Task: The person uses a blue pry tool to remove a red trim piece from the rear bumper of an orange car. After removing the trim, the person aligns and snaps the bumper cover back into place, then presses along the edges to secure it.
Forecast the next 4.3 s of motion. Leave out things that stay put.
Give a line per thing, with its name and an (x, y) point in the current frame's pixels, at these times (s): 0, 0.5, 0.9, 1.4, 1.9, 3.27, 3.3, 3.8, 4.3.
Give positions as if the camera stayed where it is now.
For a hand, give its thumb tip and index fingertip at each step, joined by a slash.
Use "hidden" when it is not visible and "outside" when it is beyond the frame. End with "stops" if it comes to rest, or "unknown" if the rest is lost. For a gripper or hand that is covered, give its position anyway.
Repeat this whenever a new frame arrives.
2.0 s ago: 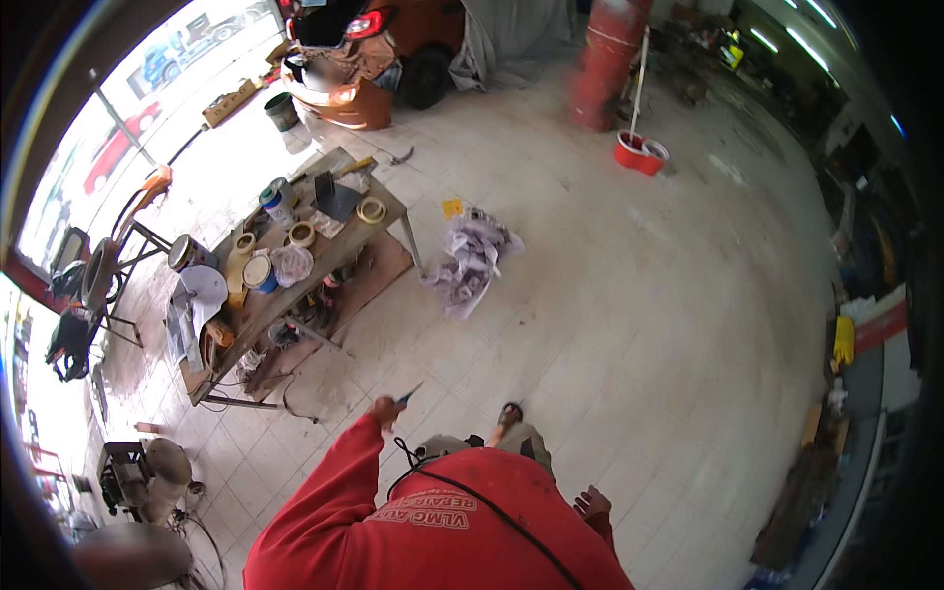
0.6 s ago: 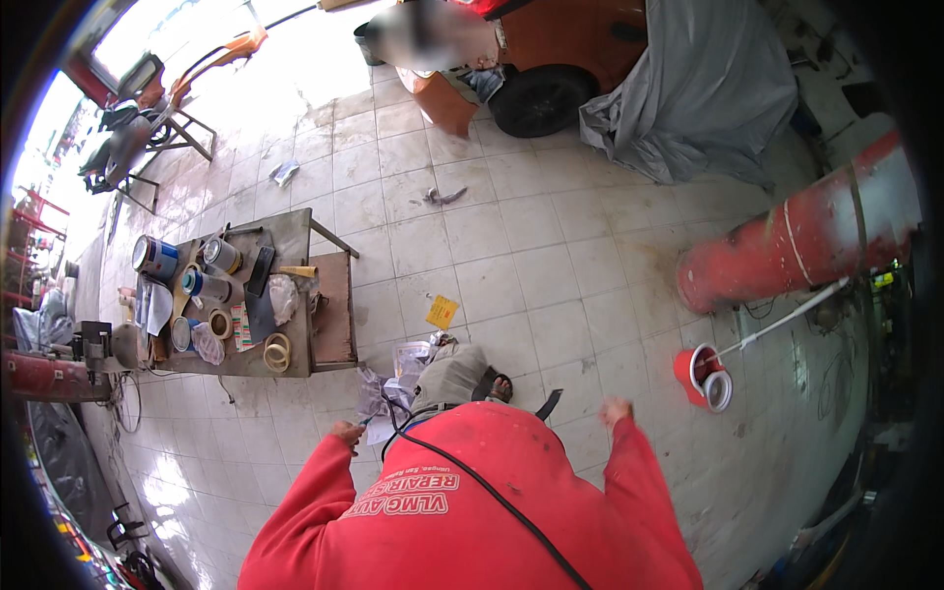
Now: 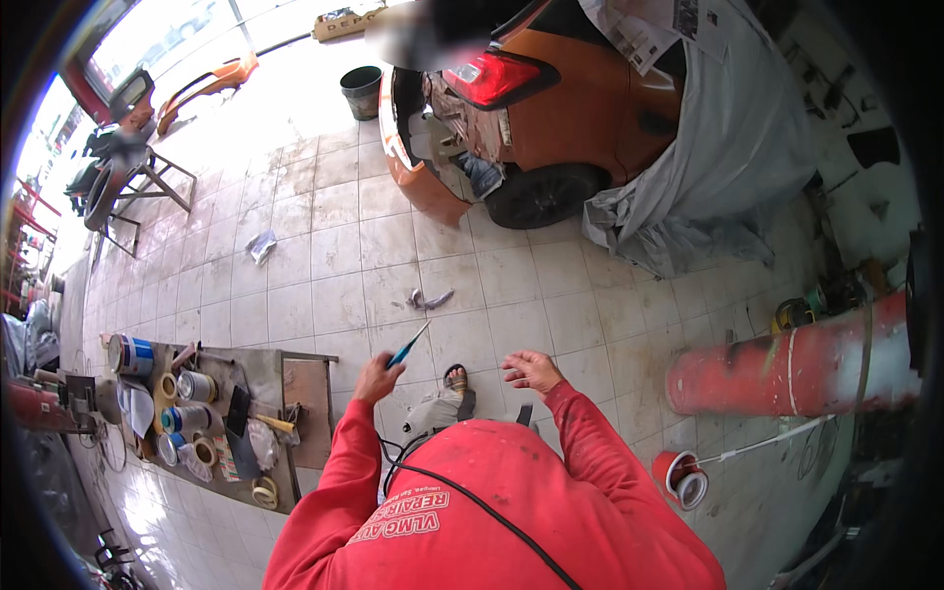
blue-handled screwdriver: (406, 348) (457, 169) (428, 88) hidden hidden (457, 47) stops
left hand: (400, 367)/(392, 361) (452, 184)/(447, 169) (426, 91)/(420, 82) (456, 53)/(458, 46) (458, 53)/(462, 48) (446, 37)/(442, 38) (446, 35)/(442, 35) (447, 37)/(441, 36) (442, 46)/(440, 47)
right hand: (509, 356)/(505, 359) (461, 168)/(450, 175) (433, 85)/(422, 92) (467, 52)/(460, 56) (472, 54)/(463, 57) (468, 55)/(462, 56) (469, 57)/(463, 58) (465, 50)/(460, 56) (462, 51)/(460, 54)

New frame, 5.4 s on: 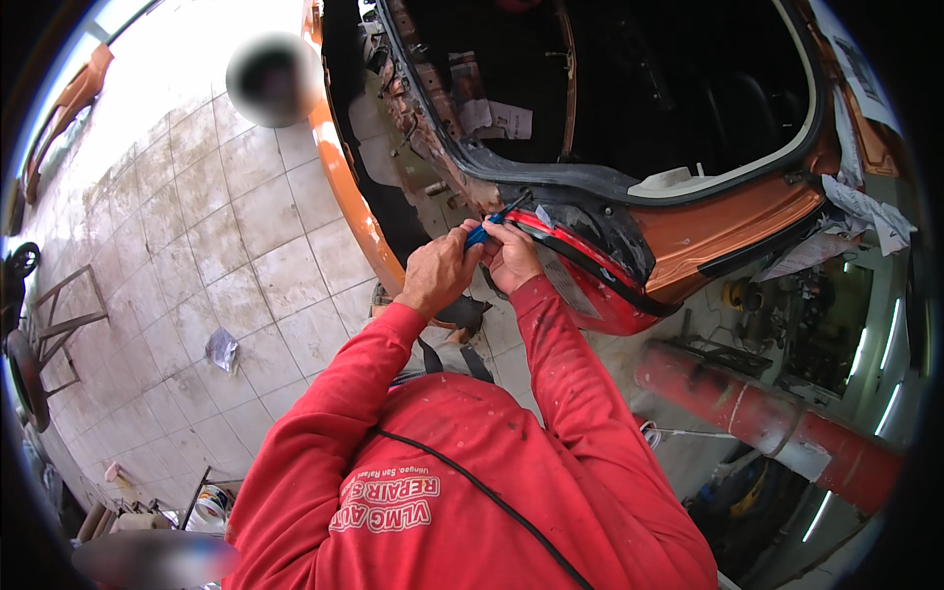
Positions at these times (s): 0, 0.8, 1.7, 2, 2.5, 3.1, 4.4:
blue-handled screwdriver: (487, 227) (485, 231) (486, 218) (486, 213) (479, 209) (482, 210) (476, 237)
left hand: (476, 247)/(462, 239) (480, 249)/(468, 235) (484, 206)/(473, 208) (488, 223)/(476, 204) (476, 229)/(461, 204) (482, 215)/(463, 207) (500, 180)/(495, 193)
right hand: (490, 222)/(485, 219) (492, 225)/(487, 222) (486, 201)/(479, 201) (495, 198)/(489, 202) (491, 197)/(483, 200) (498, 197)/(487, 201) (485, 207)/(479, 213)

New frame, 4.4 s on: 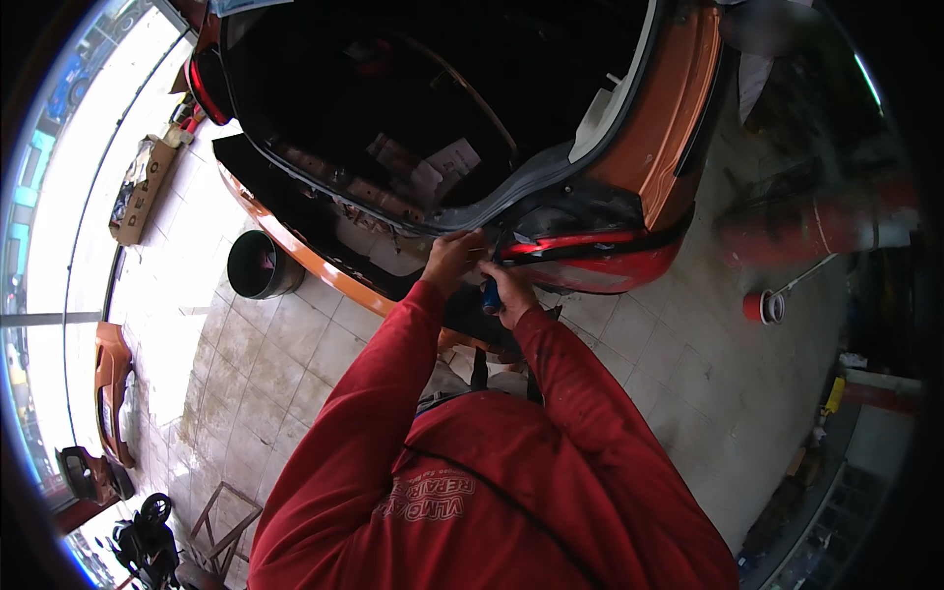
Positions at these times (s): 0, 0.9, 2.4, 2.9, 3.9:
blue-handled screwdriver: (491, 286) (561, 345) (545, 253) stops
left hand: (475, 229)/(481, 240) (499, 225)/(495, 225) (543, 305)/(524, 273) (542, 290)/(533, 261) (542, 286)/(533, 257)
right hand: (479, 260)/(481, 266) (549, 352)/(551, 354) (538, 242)/(522, 253) (544, 230)/(524, 240) (548, 228)/(527, 235)

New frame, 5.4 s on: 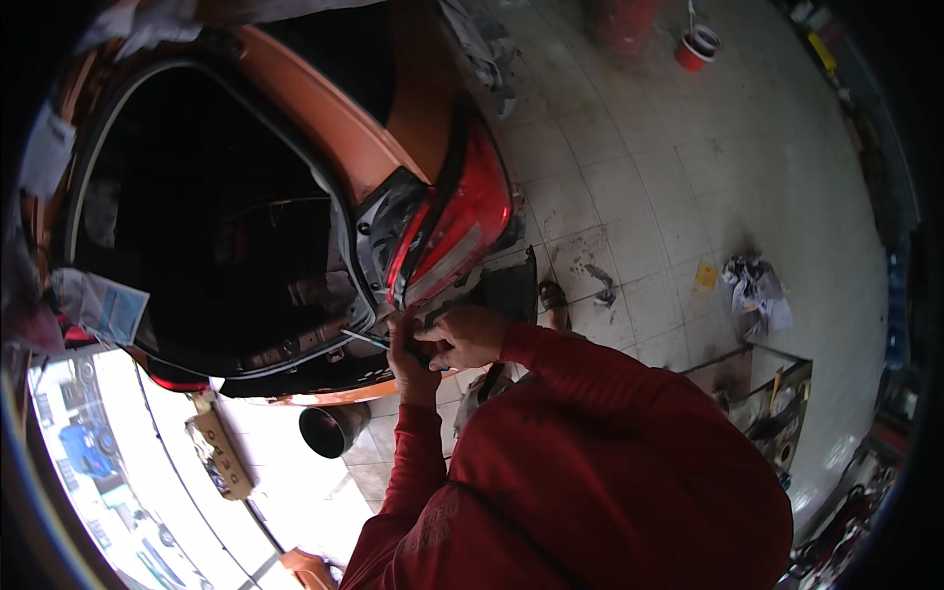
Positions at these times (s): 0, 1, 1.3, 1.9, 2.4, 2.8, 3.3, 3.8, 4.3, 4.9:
blue-handled screwdriver: (386, 344) (387, 339) (388, 319) (414, 357) (402, 400) (326, 390) (239, 283) (305, 166) (290, 234) (278, 238)
red tail light assembly: (450, 221) (453, 211) (448, 224) (473, 293) (487, 352) (425, 368) (303, 330) (309, 276) (319, 277) (319, 287)
left hand: (388, 323)/(412, 309) (396, 327)/(383, 310) (417, 311)/(388, 296) (430, 353)/(405, 335) (403, 382)/(412, 379) (315, 374)/(341, 366) (247, 274)/(258, 266) (299, 178)/(309, 171) (290, 212)/(303, 215) (274, 234)/(293, 232)
right hand: (433, 362)/(428, 339) (460, 124)/(474, 114) (451, 107)/(461, 102) (541, 173)/(537, 178) (580, 243)/(565, 253) (549, 295)/(526, 305) (423, 381)/(412, 382) (327, 355)/(329, 353) (332, 333)/(339, 327) (356, 352)/(367, 345)

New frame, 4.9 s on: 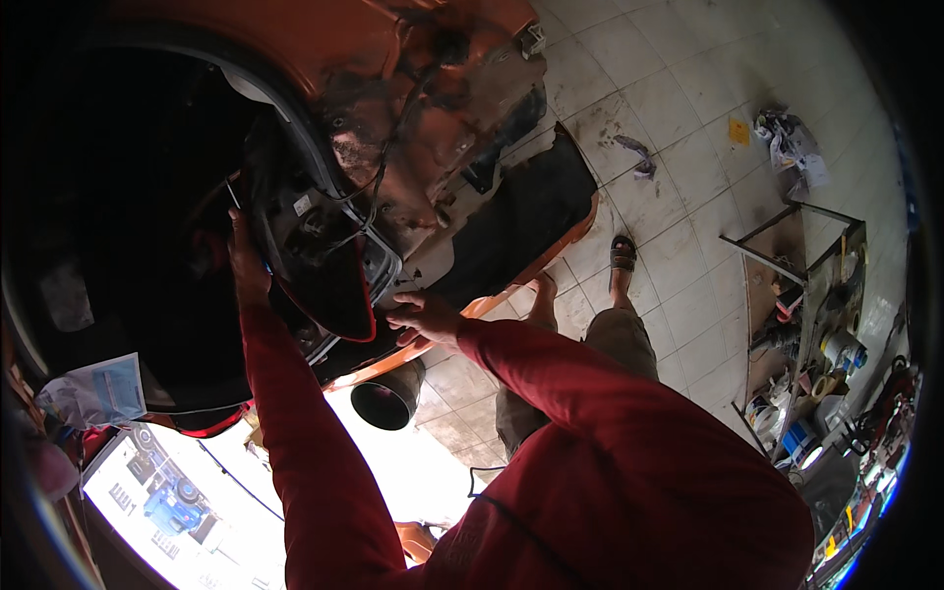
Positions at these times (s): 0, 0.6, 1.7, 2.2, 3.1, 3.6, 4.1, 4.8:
blue-handled screwdriver: (240, 214) (297, 338) (524, 449) (504, 495) (358, 494) (272, 479) (212, 432) (208, 418)
left hand: (232, 211)/(257, 199) (299, 317)/(307, 319) (535, 450)/(529, 442) (511, 499)/(503, 491) (366, 509)/(352, 499) (280, 494)/(265, 487) (221, 446)/(209, 440) (210, 434)/(201, 428)
right hand: (387, 313)/(398, 298) (682, 307)/(687, 299) (656, 322)/(660, 306) (556, 372)/(564, 358) (338, 471)/(346, 469) (261, 464)/(260, 456) (205, 428)/(199, 413) (201, 411)/(196, 393)

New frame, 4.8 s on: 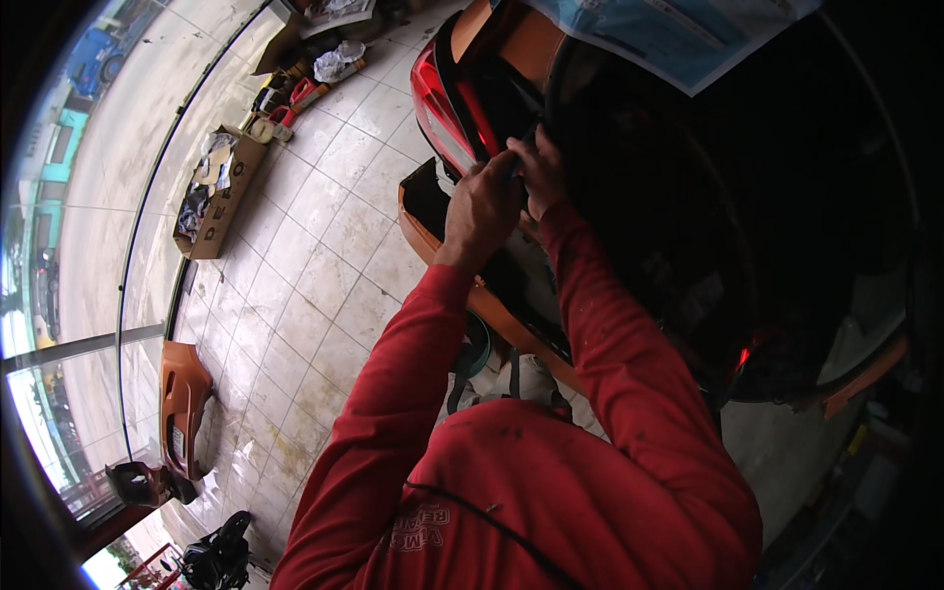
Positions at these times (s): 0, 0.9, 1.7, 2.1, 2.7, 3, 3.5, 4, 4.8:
blue-handled screwdriver: (518, 162) (495, 160) (490, 158) (487, 167) (475, 168) (473, 205) (494, 253) (500, 248) (502, 250)
left hand: (516, 182)/(517, 157) (492, 178)/(479, 149) (491, 169)/(474, 164) (488, 175)/(470, 174) (472, 186)/(454, 178) (468, 228)/(454, 219) (490, 277)/(479, 259) (496, 270)/(484, 253) (511, 267)/(494, 255)
right hand: (511, 139)/(519, 121) (501, 131)/(492, 145) (496, 137)/(488, 140) (494, 138)/(484, 143) (494, 145)/(492, 141) (489, 186)/(495, 164) (505, 235)/(514, 210) (512, 228)/(512, 211) (502, 215)/(511, 216)

